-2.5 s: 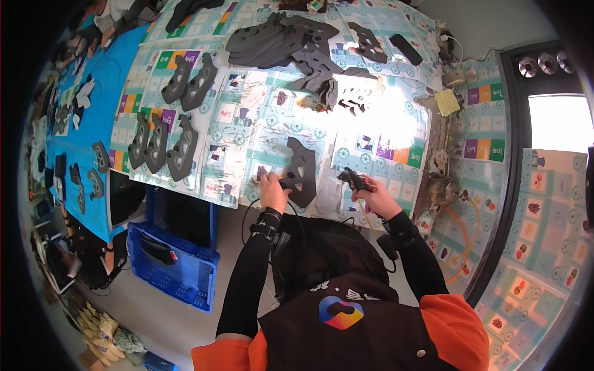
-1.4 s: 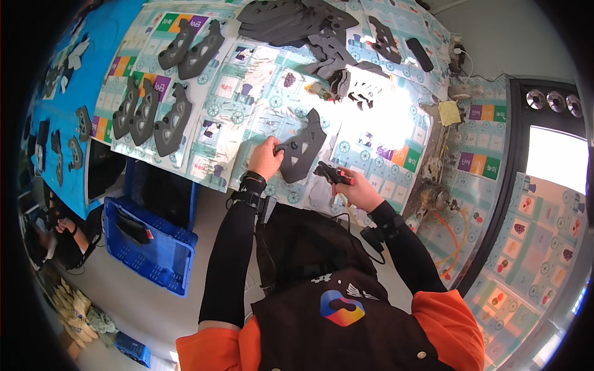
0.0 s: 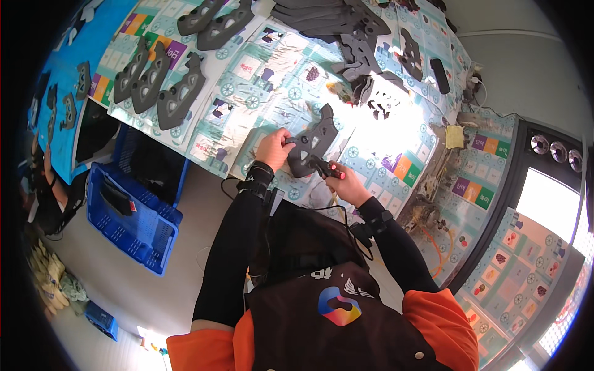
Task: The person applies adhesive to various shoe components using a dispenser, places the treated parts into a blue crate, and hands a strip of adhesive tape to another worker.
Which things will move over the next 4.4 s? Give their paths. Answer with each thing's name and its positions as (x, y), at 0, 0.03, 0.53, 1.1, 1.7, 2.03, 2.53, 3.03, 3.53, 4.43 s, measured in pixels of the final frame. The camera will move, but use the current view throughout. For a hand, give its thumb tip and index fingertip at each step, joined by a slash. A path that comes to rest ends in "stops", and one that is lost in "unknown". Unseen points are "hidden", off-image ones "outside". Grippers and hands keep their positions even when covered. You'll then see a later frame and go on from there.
black and red glue spray gun: (326, 168) (326, 168) (335, 163) (340, 156) (346, 149) (348, 146) (347, 142) (344, 142) (344, 151) (335, 154)
right hand: (326, 180)/(326, 173) (327, 179)/(326, 173) (332, 173)/(331, 165) (339, 167)/(337, 159) (345, 161)/(344, 160) (346, 159)/(345, 156) (347, 155)/(345, 152) (343, 156)/(341, 153) (345, 162)/(343, 162) (334, 165)/(331, 163)

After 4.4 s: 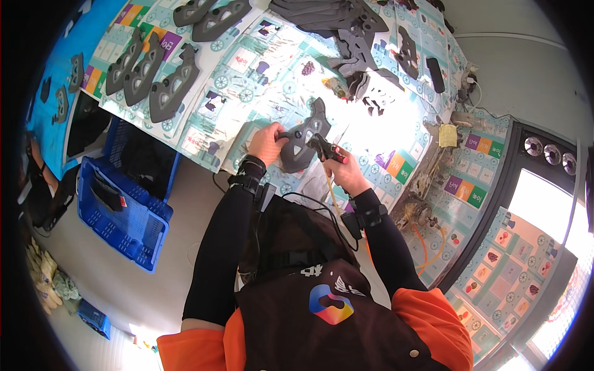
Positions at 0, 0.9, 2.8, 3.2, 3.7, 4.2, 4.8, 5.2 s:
black and red glue spray gun: (328, 149) (320, 153) (371, 177) (368, 196) (367, 181) (373, 184) (376, 190) (372, 197)
gray shoe panel with cutouts: (304, 138) (305, 138) (158, 29) (177, 9) outside stops
gray shoe panel with cutouts: hidden hidden hidden hidden hidden (352, 74) (318, 105) (285, 155)
left hand: (287, 140)/(282, 133) (288, 140)/(282, 133) (132, 36)/(128, 33) (157, 8)/(155, 7) (264, 32)/(260, 31) (347, 84)/(339, 76) (326, 56)/(325, 55) (300, 124)/(296, 118)
right hand: (326, 161)/(324, 159) (320, 167)/(318, 163) (361, 183)/(373, 175) (365, 206)/(374, 193) (360, 192)/(372, 183) (363, 197)/(378, 188) (372, 198)/(377, 191) (372, 210)/(371, 201)

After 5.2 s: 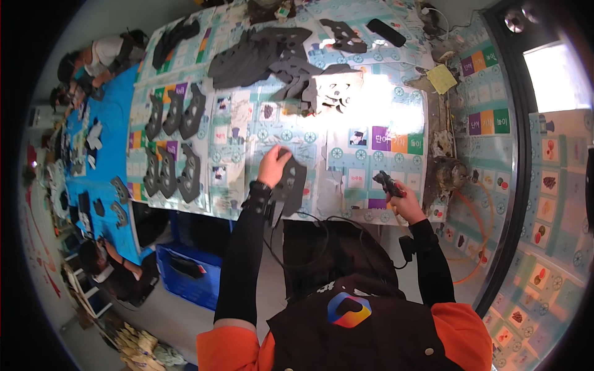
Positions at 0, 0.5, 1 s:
black and red glue spray gun: (388, 185) (351, 184) (346, 187)
gray shoe panel with cutouts: (291, 185) (298, 176) (304, 178)
left hand: (289, 155)/(285, 152) (292, 198)/(274, 185) (293, 186)/(285, 179)
right hand: (394, 198)/(389, 190) (357, 196)/(352, 187) (351, 199)/(345, 185)

